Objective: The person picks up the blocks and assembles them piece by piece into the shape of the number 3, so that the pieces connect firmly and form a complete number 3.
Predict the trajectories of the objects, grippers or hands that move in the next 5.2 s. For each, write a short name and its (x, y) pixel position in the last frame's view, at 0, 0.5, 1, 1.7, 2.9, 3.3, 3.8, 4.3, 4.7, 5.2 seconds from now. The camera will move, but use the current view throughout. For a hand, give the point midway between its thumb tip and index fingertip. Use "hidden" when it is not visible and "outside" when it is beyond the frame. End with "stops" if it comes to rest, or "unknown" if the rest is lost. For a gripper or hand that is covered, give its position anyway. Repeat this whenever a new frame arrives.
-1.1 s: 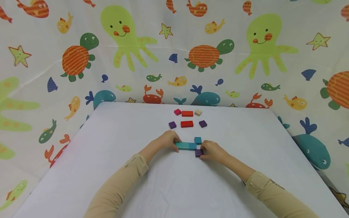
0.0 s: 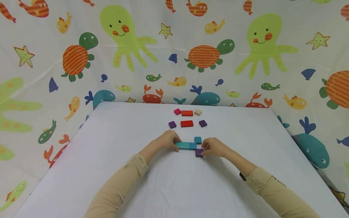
right hand: (199, 152) (201, 141) (203, 132) (203, 125) (199, 123) (201, 124) (201, 124) (202, 124) (201, 125) (200, 132)

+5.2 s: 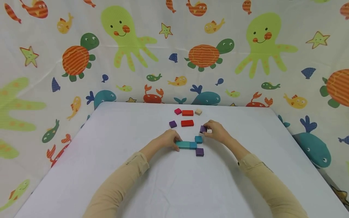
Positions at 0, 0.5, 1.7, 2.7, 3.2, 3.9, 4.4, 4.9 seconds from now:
purple cube: (203, 130) (201, 138) (199, 150) (197, 159) stops
right hand: (201, 131) (198, 140) (196, 152) (196, 164) stops

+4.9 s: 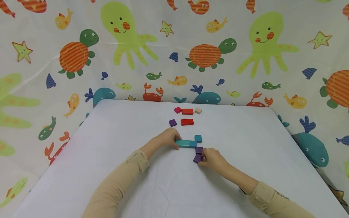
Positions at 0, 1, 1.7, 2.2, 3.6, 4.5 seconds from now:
left hand: (178, 145) (178, 145) (178, 145) (179, 145) (175, 132) (169, 122)
right hand: (198, 163) (199, 164) (199, 163) (199, 152) (193, 135) (190, 124)

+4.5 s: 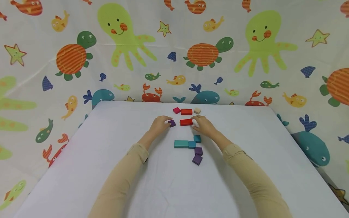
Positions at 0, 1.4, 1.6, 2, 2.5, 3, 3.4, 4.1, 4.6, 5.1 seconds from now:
purple cube: (172, 124) (173, 124) (173, 125) (173, 124) (174, 125) (173, 130) (172, 137) (169, 147) (166, 153) (164, 157)
red rectangular block: (186, 122) (187, 123) (187, 122) (187, 122) (187, 123) (187, 125) (188, 132) (187, 144) (184, 153) (183, 160)
left hand: (169, 122) (170, 124) (170, 124) (171, 124) (172, 125) (171, 131) (171, 139) (167, 149) (164, 155) (161, 159)
right hand: (189, 124) (186, 124) (187, 123) (186, 123) (186, 124) (186, 127) (188, 134) (187, 147) (185, 155) (183, 163)

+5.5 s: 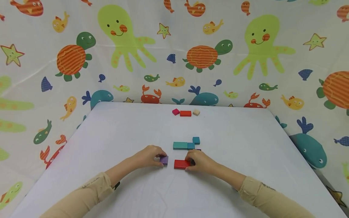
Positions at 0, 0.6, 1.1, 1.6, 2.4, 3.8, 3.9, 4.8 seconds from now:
purple cube: (164, 160) (168, 162) stops
left hand: (161, 162) (165, 164) (166, 164) (168, 163) (170, 164) (177, 146) stops
right hand: (182, 167) (183, 168) (184, 168) (184, 169) (184, 168) (188, 148) (188, 148) (187, 144)

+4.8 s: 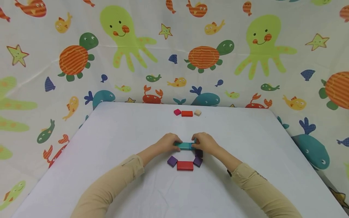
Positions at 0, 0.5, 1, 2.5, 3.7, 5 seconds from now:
natural wood cube: (198, 113) (198, 113) (198, 113) (197, 113) (198, 113) (199, 123)
right hand: (189, 144) (193, 130) (196, 118) (195, 109) (195, 114) (198, 125)

